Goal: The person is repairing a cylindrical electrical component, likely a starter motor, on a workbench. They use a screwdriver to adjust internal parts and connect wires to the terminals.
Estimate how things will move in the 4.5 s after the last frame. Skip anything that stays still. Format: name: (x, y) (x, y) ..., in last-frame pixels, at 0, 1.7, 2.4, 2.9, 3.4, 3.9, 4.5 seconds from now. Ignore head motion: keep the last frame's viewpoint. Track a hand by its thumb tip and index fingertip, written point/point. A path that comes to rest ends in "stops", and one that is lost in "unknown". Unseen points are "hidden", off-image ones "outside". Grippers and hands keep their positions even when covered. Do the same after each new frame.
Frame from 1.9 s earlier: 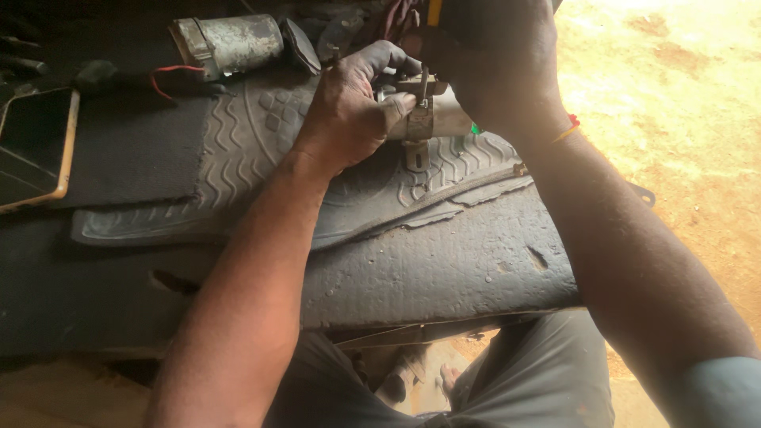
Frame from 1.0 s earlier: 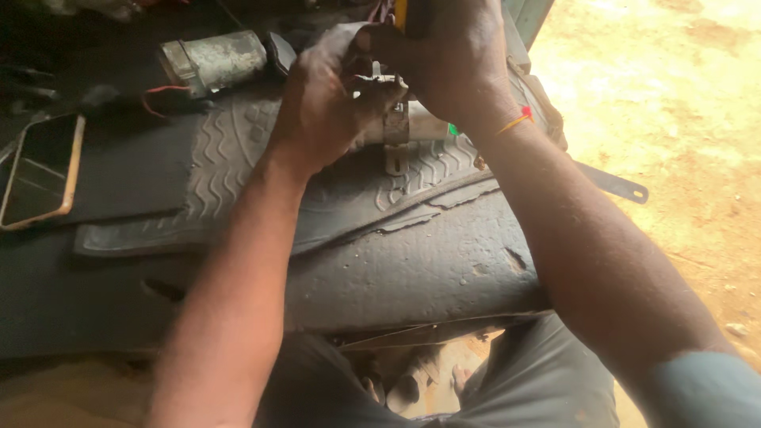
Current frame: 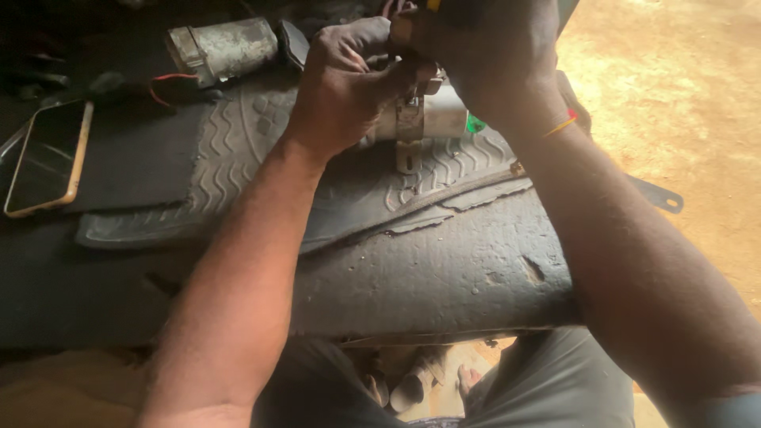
yellow screwdriver with long metal shaft: (433, 6) outside outside (426, 12) (429, 21) (426, 23) outside
left hand: (429, 68)/(435, 53) (432, 75)/(433, 65) (430, 75)/(432, 66) (430, 76)/(431, 68) (431, 75)/(432, 65) (428, 74)/(431, 66) (399, 138)/(382, 45)
right hand: (406, 25)/(431, 14) (427, 10)/outside (422, 8)/(447, 3) (427, 14)/(432, 7) (416, 7)/(439, 2) (421, 19)/(427, 9) (482, 3)/(469, 3)

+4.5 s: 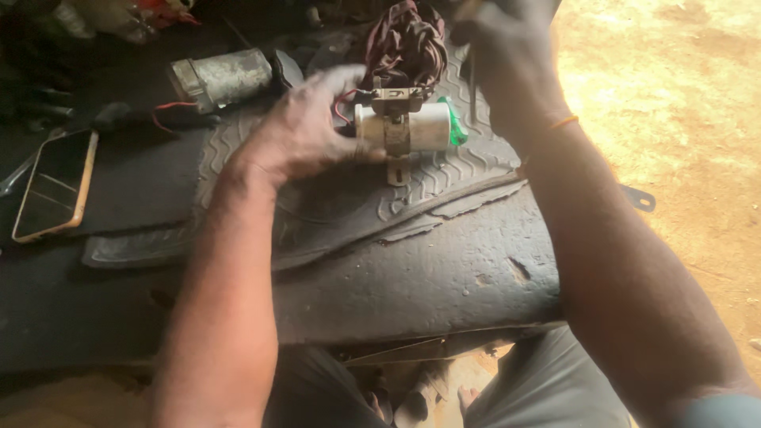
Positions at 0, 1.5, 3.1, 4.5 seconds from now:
silver cylindrical component with mounting bracket: (402, 127) (377, 129) (386, 123) hidden
yellow screwdriver with long metal shaft: (473, 24) (414, 86) hidden hidden
left hand: (387, 155)/(367, 71) (400, 174)/(384, 79) (281, 222)/(277, 205) unknown
right hand: (455, 28)/(443, 29) (393, 118)/(403, 99) (431, 60)/(449, 70) (501, 30)/(500, 55)

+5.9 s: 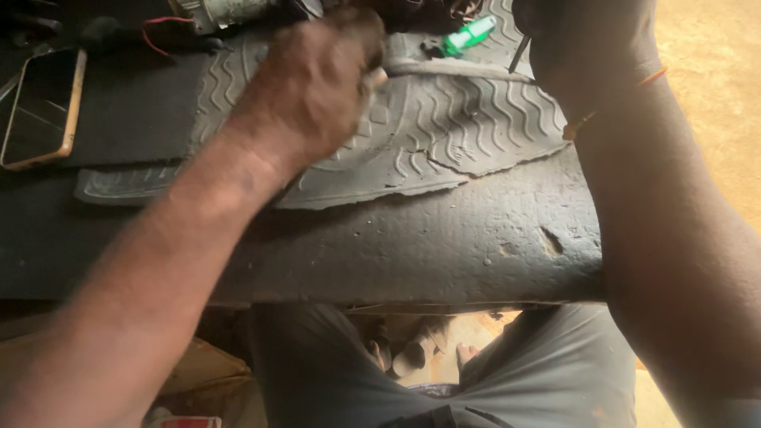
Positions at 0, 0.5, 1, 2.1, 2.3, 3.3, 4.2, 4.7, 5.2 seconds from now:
silver cylindrical component with mounting bracket: hidden outside (380, 96) (382, 108) stops
yellow screwdriver with long metal shaft: (531, 26) (486, 17) (429, 5) (436, 32) (422, 11) outside outside outside outside
gray patterned rubber mat: (369, 119) (337, 140) (324, 128) stops
left hand: (383, 63)/(375, 63) (446, 246)/(435, 232) outside outside outside (411, 18)/outside (418, 22)/outside (419, 23)/outside (418, 25)/outside
right hand: (551, 11)/(543, 35) outside (421, 40)/outside (431, 74)/(417, 66) (432, 35)/(416, 13) outside outside outside outside

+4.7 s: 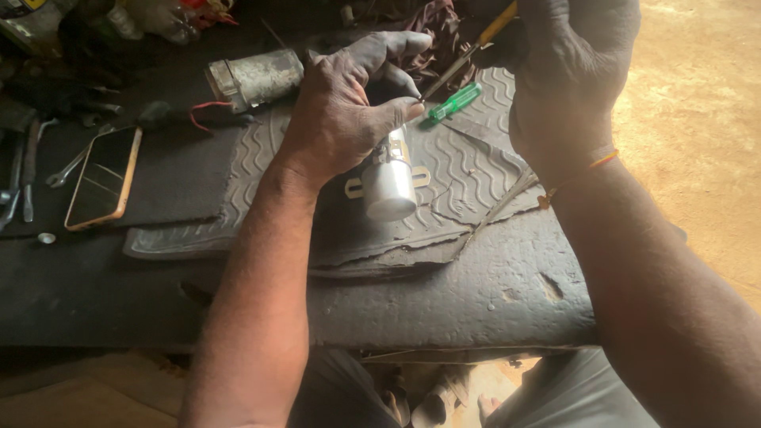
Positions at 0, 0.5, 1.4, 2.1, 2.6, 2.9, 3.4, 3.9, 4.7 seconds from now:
yellow screwdriver with long metal shaft: (498, 24) (471, 30) (443, 54) (444, 60) (439, 58) (425, 46) (392, 43) (388, 54) (388, 61)
tiny screw: (421, 101) (420, 104) (402, 127) (394, 138) (392, 140) (392, 141) (393, 149) hidden hidden
left hand: (418, 106)/(423, 39) (417, 108)/(427, 64) (398, 118)/(411, 96) (385, 122)/(406, 99) (385, 121)/(401, 108) (385, 120)/(398, 111) (363, 87)/(372, 70) (388, 42)/(368, 22) (388, 29)/(386, 37)
right hand: outside (493, 4)/outside (446, 30)/(448, 10) (449, 37)/(457, 8) (433, 50)/(447, 13) (423, 55)/(418, 42) (390, 66)/(381, 53) (385, 64)/(387, 65) (380, 83)/(391, 74)

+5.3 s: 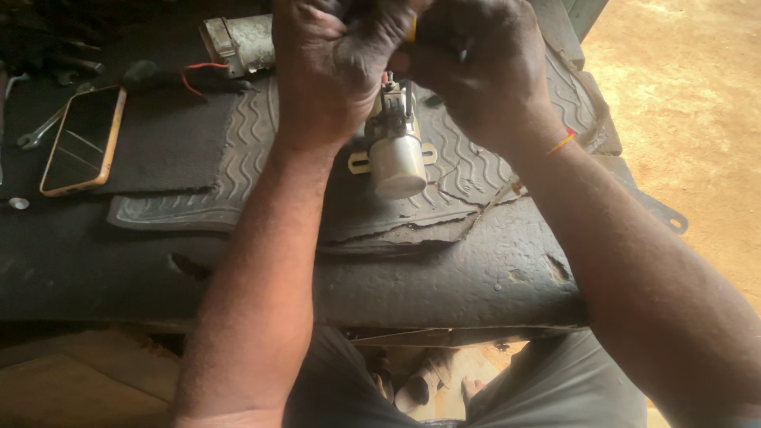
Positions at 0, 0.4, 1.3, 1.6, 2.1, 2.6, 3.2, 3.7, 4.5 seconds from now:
yellow screwdriver with long metal shaft: (411, 29) (404, 37) (412, 43) (408, 43) (410, 40) (409, 28) (409, 39) (411, 47) (403, 36)
left hand: outside (428, 3)/(425, 5) (431, 6)/(419, 8) (432, 8)/outside (441, 12)/(422, 15) (438, 18)/(425, 8) (435, 19)/(414, 23) (432, 21)/(418, 43) (431, 24)/(421, 12)
right hand: (399, 66)/(399, 48) (392, 68)/(397, 54) (392, 76)/(413, 69) (397, 73)/(407, 64) (398, 82)/(406, 76) (391, 93)/(407, 85) (397, 93)/(414, 78) (395, 93)/(406, 85) (389, 86)/(397, 80)

